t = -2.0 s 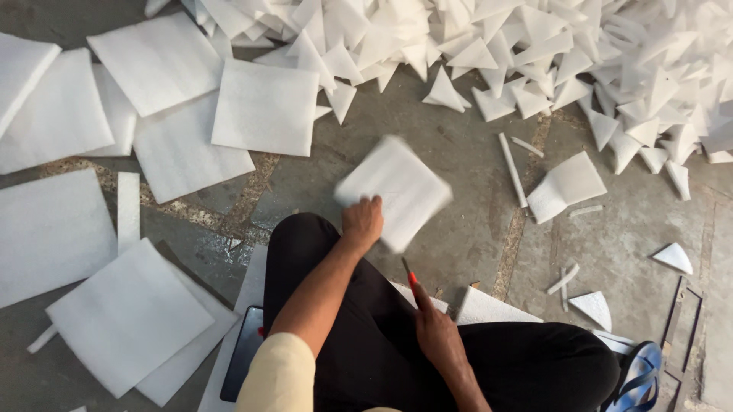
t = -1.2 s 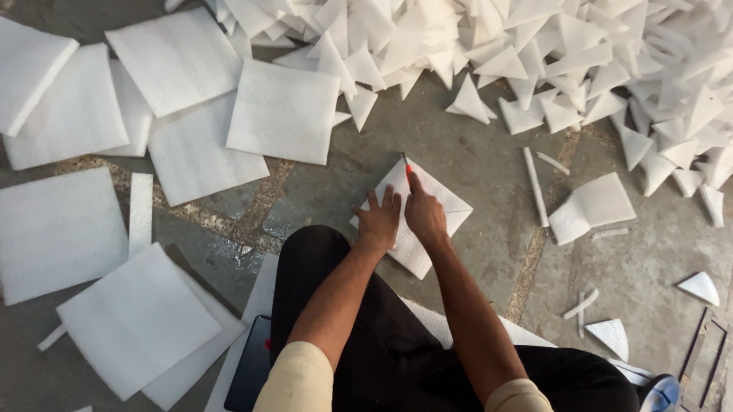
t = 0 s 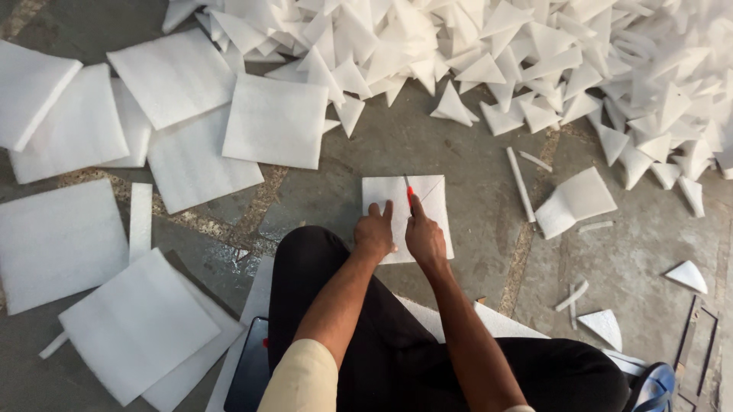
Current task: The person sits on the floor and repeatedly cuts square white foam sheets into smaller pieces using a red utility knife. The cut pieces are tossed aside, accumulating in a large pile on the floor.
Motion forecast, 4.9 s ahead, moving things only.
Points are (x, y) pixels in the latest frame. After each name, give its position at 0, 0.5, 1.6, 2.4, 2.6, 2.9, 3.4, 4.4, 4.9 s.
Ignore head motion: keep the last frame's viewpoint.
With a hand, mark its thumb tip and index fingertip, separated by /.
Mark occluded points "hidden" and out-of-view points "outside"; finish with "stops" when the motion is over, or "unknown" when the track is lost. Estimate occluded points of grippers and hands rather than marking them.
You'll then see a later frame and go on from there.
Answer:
red utility knife: (410, 193) (417, 271) (411, 189) (471, 255) (476, 262) (482, 265) (455, 259) (448, 262) (467, 254)
white square foam sheet: (407, 219) (406, 216) (408, 213) (429, 246) (426, 259) (436, 268) (430, 261) (430, 278) (443, 301)
left hand: (394, 251)/(386, 200) (393, 247)/(387, 198) (397, 242)/(395, 196) (406, 243)/(395, 219) (403, 243)/(386, 220) (431, 249)/(419, 235) (430, 258)/(426, 239) (424, 291)/(420, 257) (448, 315)/(443, 260)
right hand: (411, 221)/(415, 196) (422, 295)/(420, 269) (412, 213)/(416, 190) (460, 275)/(463, 268) (461, 270)/(466, 267) (464, 270)/(462, 264) (438, 265)/(432, 267) (435, 286)/(447, 268) (469, 270)/(458, 266)

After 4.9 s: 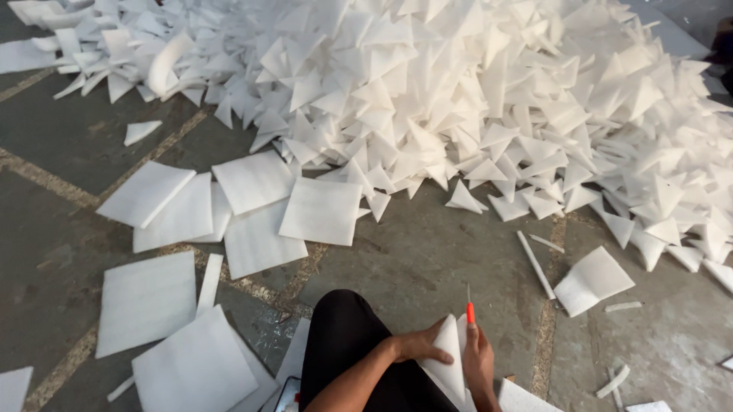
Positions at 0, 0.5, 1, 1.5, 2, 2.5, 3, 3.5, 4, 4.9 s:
red utility knife: (471, 312) (492, 321) (488, 319) (471, 325) (475, 314) (455, 313) (413, 249) (414, 263) (430, 341) (411, 248)
white square foam sheet: (321, 211) (321, 211) (321, 211) (319, 209) (386, 226) (416, 284) (421, 286) (421, 283) (418, 279) (421, 287)
left hand: (449, 362)/(449, 318) (442, 371)/(460, 323) (379, 147)/(372, 115) (347, 238)/(344, 211) (403, 266)/(409, 248) (403, 306)/(401, 267) (403, 307)/(400, 264) (400, 300)/(400, 262) (404, 293)/(404, 286) (400, 300)/(397, 264)
right hand: (472, 325)/(466, 327) (486, 324)/(478, 329) (481, 321)/(472, 336) (458, 314)/(461, 315) (460, 323)/(467, 316) (450, 332)/(460, 315) (414, 272)/(417, 249) (418, 284)/(418, 263) (435, 374)/(435, 342) (415, 266)/(416, 249)

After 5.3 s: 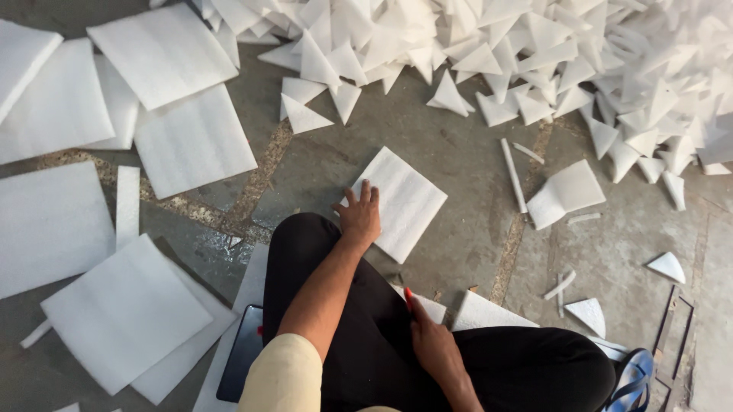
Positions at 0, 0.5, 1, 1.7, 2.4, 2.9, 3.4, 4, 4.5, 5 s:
red utility knife: (409, 296) (401, 205) (399, 213) (406, 241) (404, 240) (446, 245) (453, 236) (451, 239) (433, 256) (445, 263)
white square foam sheet: (393, 204) (396, 208) (394, 206) (395, 210) (393, 208) (412, 220) (416, 239) (421, 236) (406, 246) (429, 281)
left hand: (376, 225)/(372, 188) (384, 237)/(377, 191) (383, 233)/(375, 189) (380, 230)/(380, 198) (380, 226)/(380, 192) (390, 221)/(382, 204) (410, 228)/(396, 213) (422, 240)/(423, 217) (402, 225)/(398, 207) (423, 295)/(428, 262)
right hand: (413, 318)/(414, 291) (404, 231)/(408, 206) (404, 236)/(404, 212) (408, 267)/(414, 242) (408, 261)/(408, 237) (442, 265)/(446, 257) (445, 246)/(438, 244) (433, 247)/(433, 243) (419, 268)/(426, 259) (431, 285)/(443, 259)

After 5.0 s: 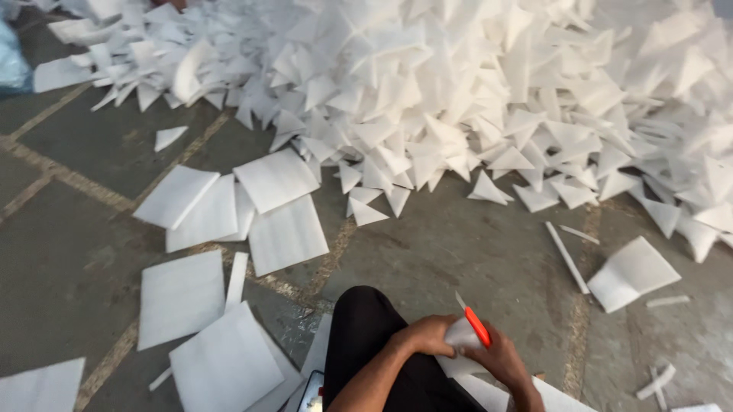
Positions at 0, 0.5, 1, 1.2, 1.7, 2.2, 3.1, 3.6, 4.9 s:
red utility knife: (476, 325) (513, 316) (507, 305) (497, 307) (468, 309) (467, 296) (467, 299) (489, 309) (499, 317)
white square foam sheet: (462, 343) (424, 285) (449, 330) hidden hidden hidden hidden hidden hidden
white square foam sheet: (276, 180) (276, 180) (276, 180) (276, 180) (276, 180) (266, 174) (312, 260) (319, 222) (441, 306)
white square foam sheet: (286, 235) (286, 235) (286, 235) (286, 235) (286, 235) (286, 235) (268, 309) (261, 300) (261, 300)
left hand: (455, 356)/(461, 325) (429, 290)/(424, 283) (447, 330)/(465, 306) (392, 99)/(371, 64) (274, 196)/(254, 175) (246, 175)/(213, 162) (287, 285)/(267, 261) (306, 247)/(297, 235) outside
right hand: (464, 348)/(475, 322) (490, 325)/(501, 331) (500, 310)/(488, 313) (489, 311)/(480, 314) (444, 304)/(451, 304) (435, 286)/(439, 289) (452, 307)/(449, 306) (473, 316)/(467, 309) (483, 325)/(480, 322)

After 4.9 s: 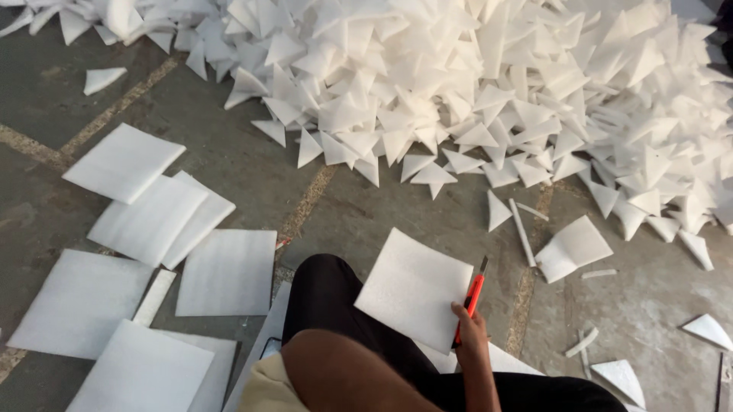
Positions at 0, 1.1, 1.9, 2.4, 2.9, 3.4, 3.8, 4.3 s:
red utility knife: (472, 299) (475, 305) (515, 302) (433, 285) (400, 225) (395, 212) (413, 320) (410, 288)
white square foam sheet: (415, 288) (427, 284) (411, 254) (404, 245) (405, 254) (407, 256) (406, 256) (404, 262)
left hand: outside/(524, 392) (416, 250)/(394, 212) (388, 254)/(356, 258) (390, 274)/(384, 236) (385, 278)/(384, 235) (384, 263)/(384, 234) (386, 278)/(385, 239) (390, 284)/(381, 238)
right hand: (456, 306)/(452, 304) (457, 309)/(457, 302) (491, 305)/(495, 301) (428, 308)/(439, 286) (402, 249)/(405, 225) (399, 232)/(400, 213) (420, 345)/(419, 316) (414, 310)/(418, 285)

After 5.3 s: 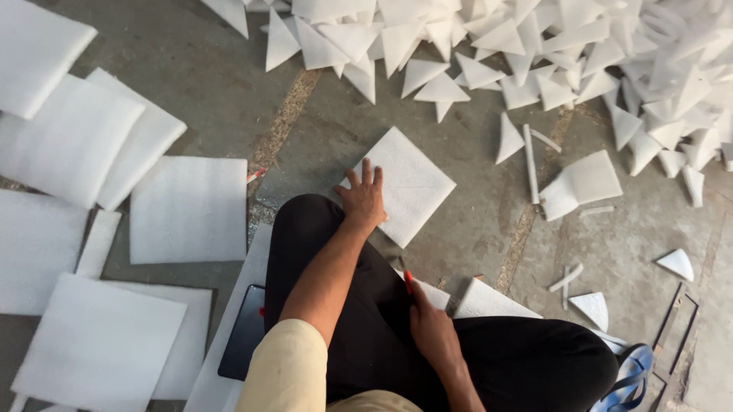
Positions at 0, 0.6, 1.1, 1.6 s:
red utility knife: (409, 280) (410, 174) (411, 239) (413, 243)
left hand: (385, 220)/(377, 168) (386, 222)/(383, 172) (389, 218)/(385, 171) (384, 204)/(386, 184)
right hand: (413, 304)/(414, 272) (409, 200)/(415, 174) (414, 259)/(415, 233) (417, 270)/(423, 243)

